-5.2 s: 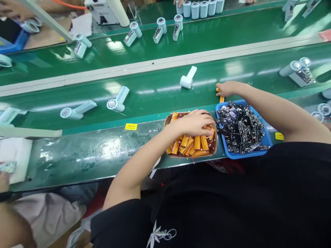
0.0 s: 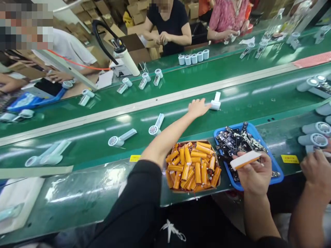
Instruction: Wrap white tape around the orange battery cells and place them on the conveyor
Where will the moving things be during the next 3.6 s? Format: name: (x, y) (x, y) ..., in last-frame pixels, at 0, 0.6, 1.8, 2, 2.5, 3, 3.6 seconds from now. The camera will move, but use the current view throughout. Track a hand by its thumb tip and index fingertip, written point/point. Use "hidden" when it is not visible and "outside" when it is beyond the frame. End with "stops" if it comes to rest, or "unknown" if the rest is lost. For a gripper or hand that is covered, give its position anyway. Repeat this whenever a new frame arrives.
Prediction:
white tape roll: hidden hidden (132, 193) (129, 193) (126, 195) (135, 184) (125, 185)
orange battery cell: (246, 161) (277, 176) (193, 125) (188, 122) (155, 148) stops
light blue handheld fan housing: (216, 103) (188, 123) (182, 116) (181, 120) (148, 146) stops
left hand: (210, 106)/(204, 104) (183, 126)/(186, 125) (172, 135)/(174, 127) (137, 195)/(138, 183) (130, 208)/(123, 201) (132, 194)/(137, 187) (138, 195)/(132, 186)
right hand: (243, 163)/(254, 155) (260, 169)/(286, 159) (185, 119)/(191, 118) (190, 123)/(193, 121) (129, 232)/(141, 231) (174, 168)/(175, 161) (137, 180)/(147, 161)

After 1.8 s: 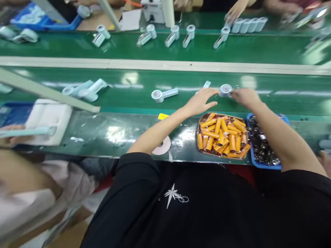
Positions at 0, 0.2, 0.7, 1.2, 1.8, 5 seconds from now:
white tape roll: (162, 145) (160, 145) (167, 144) (175, 138) (170, 135) (149, 148)
orange battery cell: (243, 100) (236, 97) (299, 97) stops
orange battery cell: hidden hidden hidden hidden (203, 128) (267, 99)
light blue handheld fan housing: (226, 90) (227, 93) (288, 92) stops
left hand: (211, 105)/(214, 99) (166, 148)/(167, 140) (167, 155)/(165, 147) (168, 145)/(177, 141) (176, 147)/(178, 137) (162, 159)/(157, 150)
right hand: (225, 94)/(230, 96) (235, 99)/(236, 97) (174, 169)/(179, 173) (207, 135)/(207, 130) (196, 130)/(195, 120) unknown

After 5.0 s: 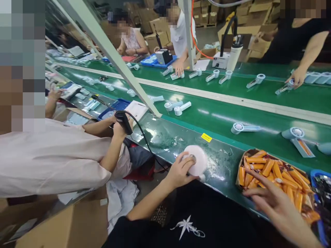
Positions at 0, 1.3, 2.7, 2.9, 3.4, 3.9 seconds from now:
white tape roll: (194, 160) (235, 166) (244, 169) (244, 169) (244, 169) hidden
orange battery cell: hidden (267, 164) outside (299, 147) (268, 145) (279, 156)
light blue handheld fan housing: (244, 128) (244, 128) (273, 142) (272, 143) (274, 143) (279, 150)
left hand: (198, 175)/(197, 164) (220, 173)/(229, 170) (257, 140)/(257, 140) (259, 140)/(259, 142) (266, 135)/(267, 137) (273, 138)/(274, 140)

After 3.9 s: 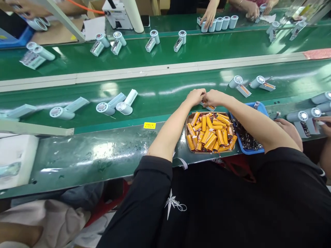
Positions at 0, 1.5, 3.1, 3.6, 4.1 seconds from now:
white tape roll: hidden (158, 148) (167, 146) (175, 136) (153, 150)
orange battery cell: (211, 107) (206, 92) stops
light blue handheld fan housing: (206, 105) (200, 96) stops
left hand: (203, 95)/(205, 96) (159, 160)/(160, 154) (171, 153)/(180, 148) (185, 146)/(184, 135) (169, 152)/(168, 143)
right hand: (204, 106)/(205, 104) (195, 160)/(190, 152) (197, 154)/(198, 136) unknown

